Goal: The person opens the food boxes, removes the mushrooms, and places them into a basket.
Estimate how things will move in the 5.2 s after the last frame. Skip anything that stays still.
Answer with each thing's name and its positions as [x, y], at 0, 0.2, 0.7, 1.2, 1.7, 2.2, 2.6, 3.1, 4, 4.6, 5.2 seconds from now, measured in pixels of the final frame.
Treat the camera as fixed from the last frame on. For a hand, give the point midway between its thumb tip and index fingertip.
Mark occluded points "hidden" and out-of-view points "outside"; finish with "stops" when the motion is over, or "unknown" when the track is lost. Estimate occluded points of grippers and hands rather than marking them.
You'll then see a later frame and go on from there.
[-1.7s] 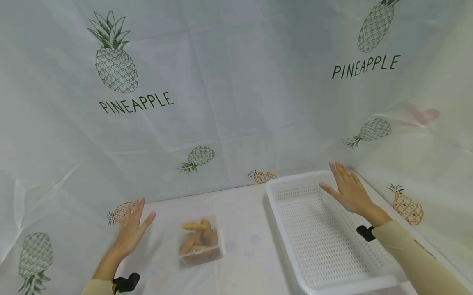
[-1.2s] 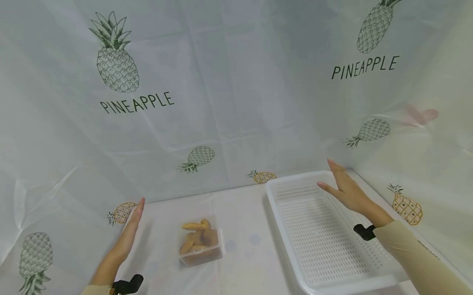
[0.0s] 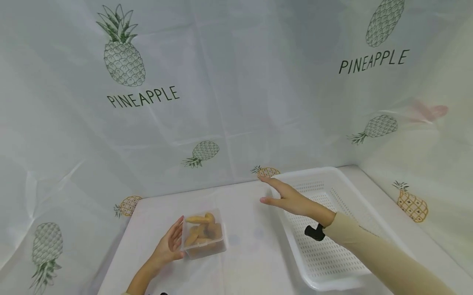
left hand: [183, 234] [185, 239] [190, 238] [190, 238] [190, 238] [190, 238] [190, 239] [190, 239] stops
right hand: [262, 189] [246, 197] [216, 220] [199, 242] [198, 243] [201, 243] [199, 242] [197, 240] [197, 199] [206, 184] [215, 197]

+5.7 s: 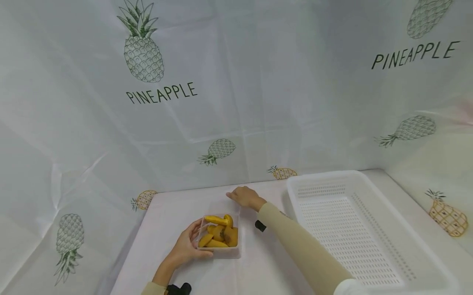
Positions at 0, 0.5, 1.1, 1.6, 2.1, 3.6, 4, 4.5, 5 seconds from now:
yellow mushroom: [220, 220] [220, 220] [220, 220] [220, 220] [219, 221] [218, 220] [218, 219] [217, 219] [216, 210]
right hand: [229, 198] [223, 185] [214, 201] [216, 219] [217, 223] [217, 224] [217, 223] [218, 224] [217, 214]

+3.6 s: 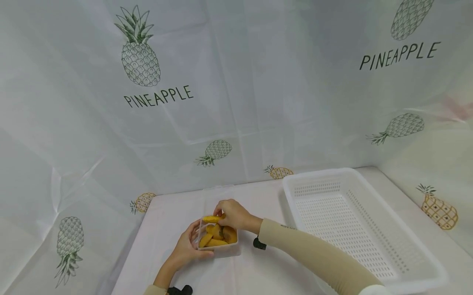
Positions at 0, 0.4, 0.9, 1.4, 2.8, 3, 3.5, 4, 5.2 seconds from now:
yellow mushroom: [216, 219] [215, 218] [215, 218] [214, 209] [296, 177] [305, 186] [305, 213] stops
right hand: [215, 223] [215, 222] [216, 223] [215, 213] [299, 179] [309, 188] [300, 191] [260, 191] [202, 238]

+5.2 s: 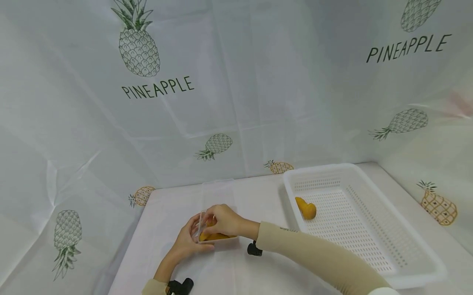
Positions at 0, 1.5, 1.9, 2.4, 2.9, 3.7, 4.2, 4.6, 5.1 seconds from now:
yellow mushroom: [205, 234] [207, 228] [212, 218] [239, 185] [293, 174] [326, 196] stops
right hand: [203, 233] [203, 231] [202, 214] [234, 177] [291, 165] [304, 179] [262, 188] [237, 201] [226, 219]

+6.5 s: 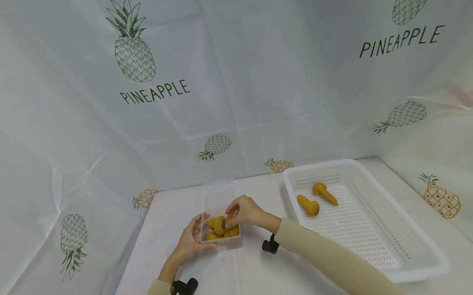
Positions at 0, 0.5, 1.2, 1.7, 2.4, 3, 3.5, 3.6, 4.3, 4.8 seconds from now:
yellow mushroom: [232, 225] [231, 213] [271, 180] [308, 184] [303, 190] stops
right hand: [227, 224] [228, 208] [272, 174] [310, 178] [289, 176] [243, 186] [219, 207] [216, 211] [216, 223] [213, 229]

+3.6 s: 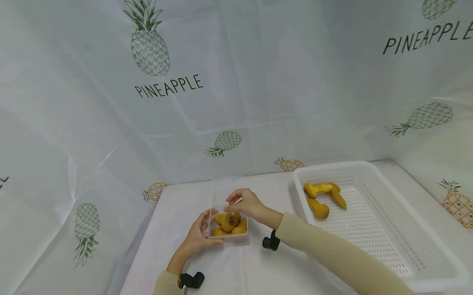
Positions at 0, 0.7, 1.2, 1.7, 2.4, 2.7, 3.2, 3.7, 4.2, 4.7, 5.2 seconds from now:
yellow mushroom: [226, 220] [225, 222] [224, 221] [224, 220] [233, 197] [248, 188] [293, 175] [327, 185] [324, 191] stops
right hand: [226, 208] [225, 220] [222, 225] [223, 224] [235, 197] [251, 186] [300, 173] [333, 182] [331, 176] [298, 171] [265, 184]

